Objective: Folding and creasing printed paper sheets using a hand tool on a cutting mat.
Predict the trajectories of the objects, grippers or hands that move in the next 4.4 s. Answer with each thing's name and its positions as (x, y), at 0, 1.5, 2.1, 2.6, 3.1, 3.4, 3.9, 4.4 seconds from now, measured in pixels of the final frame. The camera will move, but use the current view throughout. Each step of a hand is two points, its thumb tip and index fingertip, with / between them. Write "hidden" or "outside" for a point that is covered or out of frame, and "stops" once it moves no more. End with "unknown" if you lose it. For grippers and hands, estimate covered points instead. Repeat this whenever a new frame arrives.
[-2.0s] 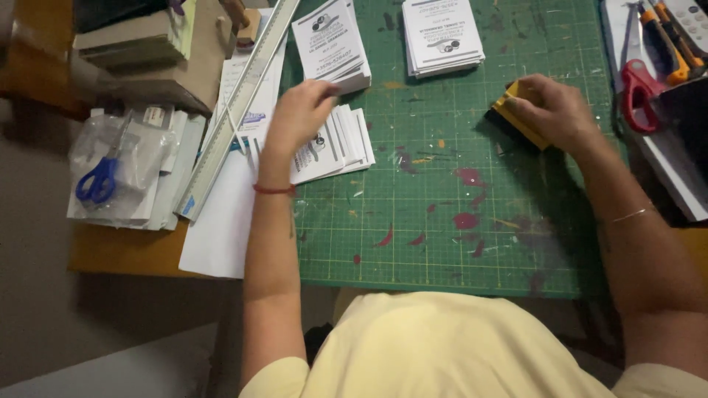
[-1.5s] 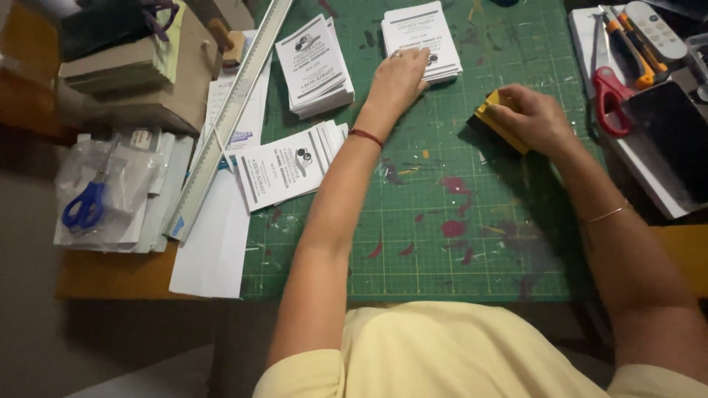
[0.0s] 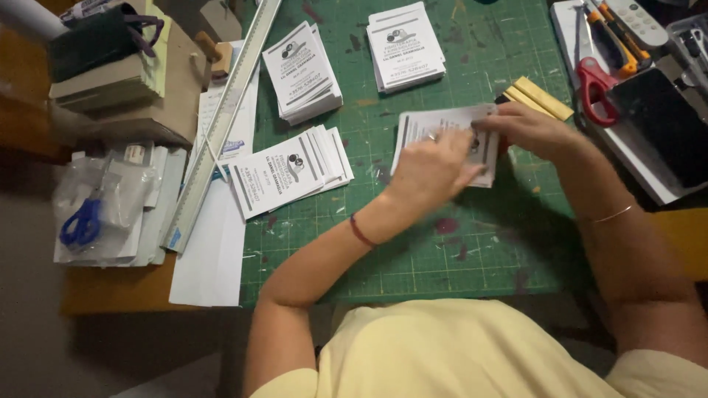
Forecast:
batch of printed paper sheets: (445, 146) (448, 107) (447, 133) (424, 162) (429, 171) (424, 171) stops
left hand: (478, 173)/(468, 134) (431, 122)/(436, 96) (436, 139)/(440, 98) (416, 150)/(414, 113) (439, 154)/(448, 136) (435, 156)/(442, 143) (433, 157)/(439, 149) (435, 160)/(436, 156)
right hand: (476, 122)/(475, 141) (464, 99)/(470, 80) (480, 93)/(480, 90) (463, 140)/(460, 138) (498, 114)/(500, 102) (488, 127)/(489, 114) (521, 123)/(538, 107) (523, 119)/(542, 109)

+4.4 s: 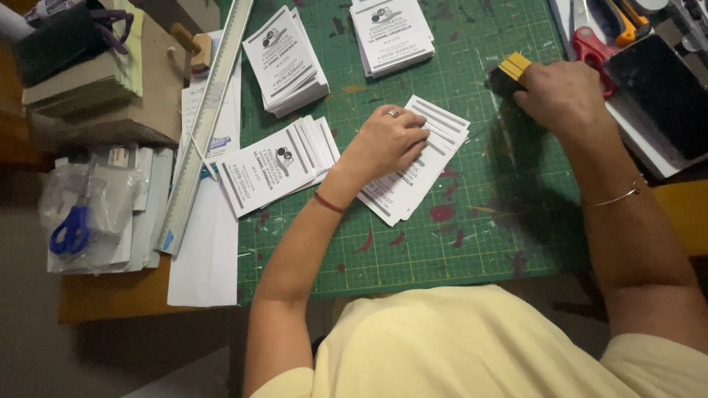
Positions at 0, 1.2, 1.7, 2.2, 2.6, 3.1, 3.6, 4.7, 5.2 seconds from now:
yellow squeegee with black edge: (515, 73) (435, 118) (415, 123) (433, 138) (445, 148) (460, 123) (422, 137) (386, 98) (414, 84)
batch of printed paper sheets: (413, 160) (405, 162) (404, 162) (405, 162) (405, 162) (408, 162) (399, 157) (398, 157) (402, 163)
left hand: (425, 144)/(427, 140) (406, 142)/(421, 118) (407, 142)/(420, 114) (403, 144)/(419, 115) (403, 144)/(419, 116) (423, 147)/(435, 126) (464, 195)/(457, 151) (458, 185)/(453, 142) (437, 170)/(425, 147)
right hand: (516, 95)/(536, 83) (442, 116)/(432, 108) (430, 118)/(423, 116) (453, 131)/(448, 129) (469, 138)/(459, 136) (494, 112)/(483, 116) (457, 138)/(446, 124) (429, 110)/(413, 89) (450, 78)/(452, 70)

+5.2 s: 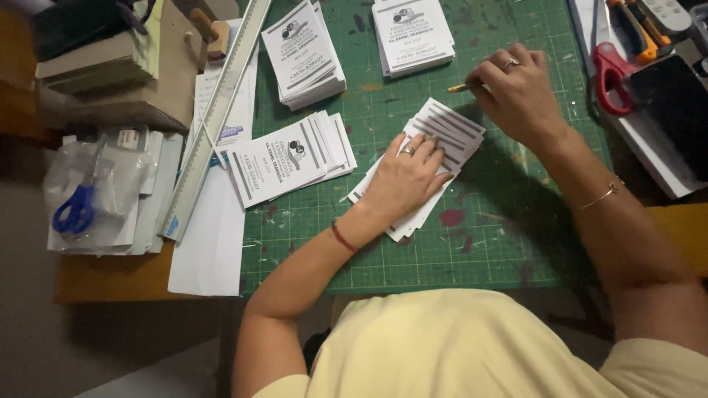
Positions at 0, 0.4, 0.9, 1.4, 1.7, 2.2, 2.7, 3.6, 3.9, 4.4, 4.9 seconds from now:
yellow squeegee with black edge: (462, 88) (459, 101) (449, 124) (425, 111) (427, 132) (447, 126) (445, 105) (467, 139) (476, 85) (482, 95) (427, 136)
left hand: (453, 176)/(442, 152) (450, 177)/(445, 147) (456, 185)/(449, 162) (455, 185)/(452, 156) (453, 186)/(452, 154) (456, 187)/(456, 153) (451, 176)/(449, 156) (417, 149)/(425, 125) (409, 144)/(423, 122) (417, 147)/(425, 129) (417, 149)/(428, 127)
right hand: (472, 86)/(474, 78) (467, 101)/(468, 91) (460, 121)/(450, 114) (437, 114)/(428, 101) (440, 127)/(429, 122) (465, 122)/(449, 112) (456, 108)/(446, 94) (464, 127)/(465, 136) (494, 106)/(484, 80) (487, 101)/(485, 73) (438, 133)/(433, 126)

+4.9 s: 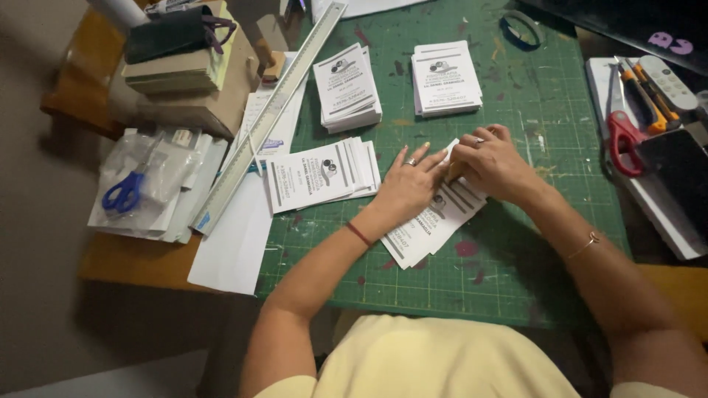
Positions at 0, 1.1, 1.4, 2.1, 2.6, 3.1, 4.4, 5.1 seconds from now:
yellow squeegee with black edge: (451, 170) (453, 172) (466, 180) (480, 173) (469, 159) (455, 159) (512, 154) (513, 146)
left hand: (441, 180)/(454, 163) (435, 181)/(450, 162) (439, 178)/(455, 160) (440, 177)/(452, 160) (440, 179)/(446, 157) (438, 184)/(442, 155) (439, 209)/(430, 161) (439, 206)/(432, 163)
right hand: (462, 169)/(458, 162) (464, 169)/(448, 162) (474, 178)/(466, 175) (494, 168)/(485, 165) (485, 171)/(478, 161) (477, 168)/(455, 157) (505, 149)/(509, 135) (510, 141)/(513, 121)

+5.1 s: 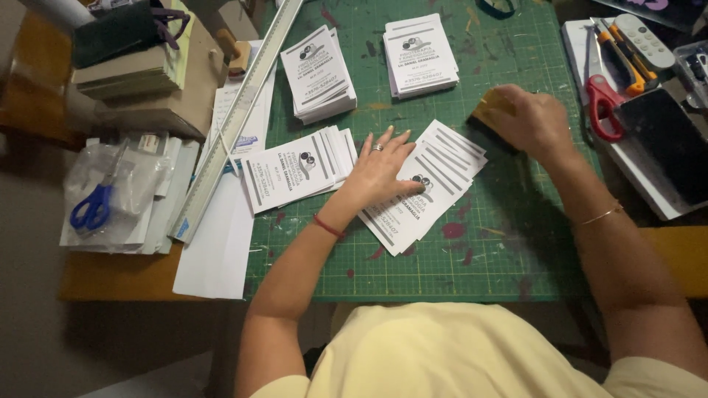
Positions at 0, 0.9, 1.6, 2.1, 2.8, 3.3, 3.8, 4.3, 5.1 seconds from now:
yellow squeegee with black edge: (494, 119) (484, 126) (510, 100) (489, 116) (461, 137) (475, 127) (513, 109) (520, 106) (521, 107)
batch of printed paper sheets: (421, 187) (421, 188) (429, 134) (432, 131) (284, 166) (296, 168) stops
batch of printed paper sheets: (421, 54) (421, 54) (421, 54) (421, 54) (421, 54) (421, 54) (421, 54) (426, 47) (431, 37)
left hand: (424, 189)/(414, 145) (425, 189)/(418, 143) (411, 139)/(407, 115) (411, 149)/(411, 120) (283, 147)/(287, 146) (292, 143)/(296, 130) (425, 92)/(422, 67) (429, 80)/(420, 68) (399, 47)/(421, 25)
right hand: (491, 114)/(493, 94) (479, 123)/(476, 106) (515, 82)/(517, 70) (471, 137)/(481, 130) (472, 130)/(469, 90) (486, 123)/(480, 84) (519, 95)/(520, 77) (523, 97)/(523, 78) (526, 97)/(523, 79)

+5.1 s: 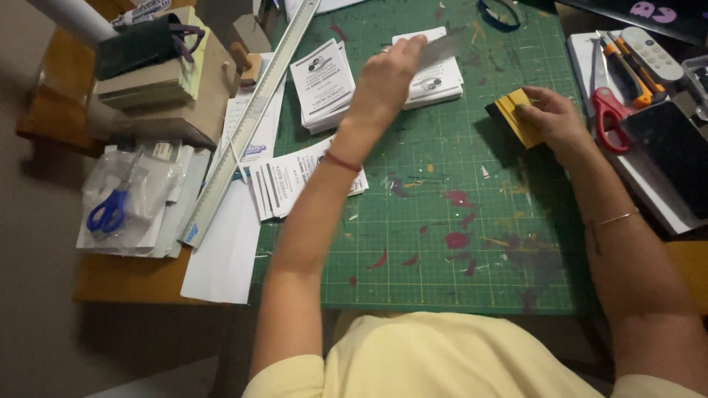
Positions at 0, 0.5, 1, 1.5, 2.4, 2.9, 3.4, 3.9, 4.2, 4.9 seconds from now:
batch of printed paper sheets: (429, 51) (432, 149) (453, 123) (437, 137) (452, 201) (439, 150) (441, 163) (440, 170) (440, 176) (429, 201)
left hand: (399, 60)/(419, 39) (407, 119)/(421, 114) (427, 129)/(416, 87) (415, 153)/(409, 123) (445, 194)/(458, 162) (427, 160)/(425, 132) (426, 157)/(426, 129) (433, 164)/(438, 147) (427, 165)/(434, 153) (414, 148)/(428, 160)
right hand: (524, 109)/(522, 91) (525, 110)/(530, 85) (471, 125)/(464, 109) (446, 144)/(453, 106) (485, 156)/(467, 150) (480, 129)/(461, 100) (461, 136)/(467, 100) (451, 140)/(443, 122) (448, 145)/(440, 124) (440, 167)/(431, 148)

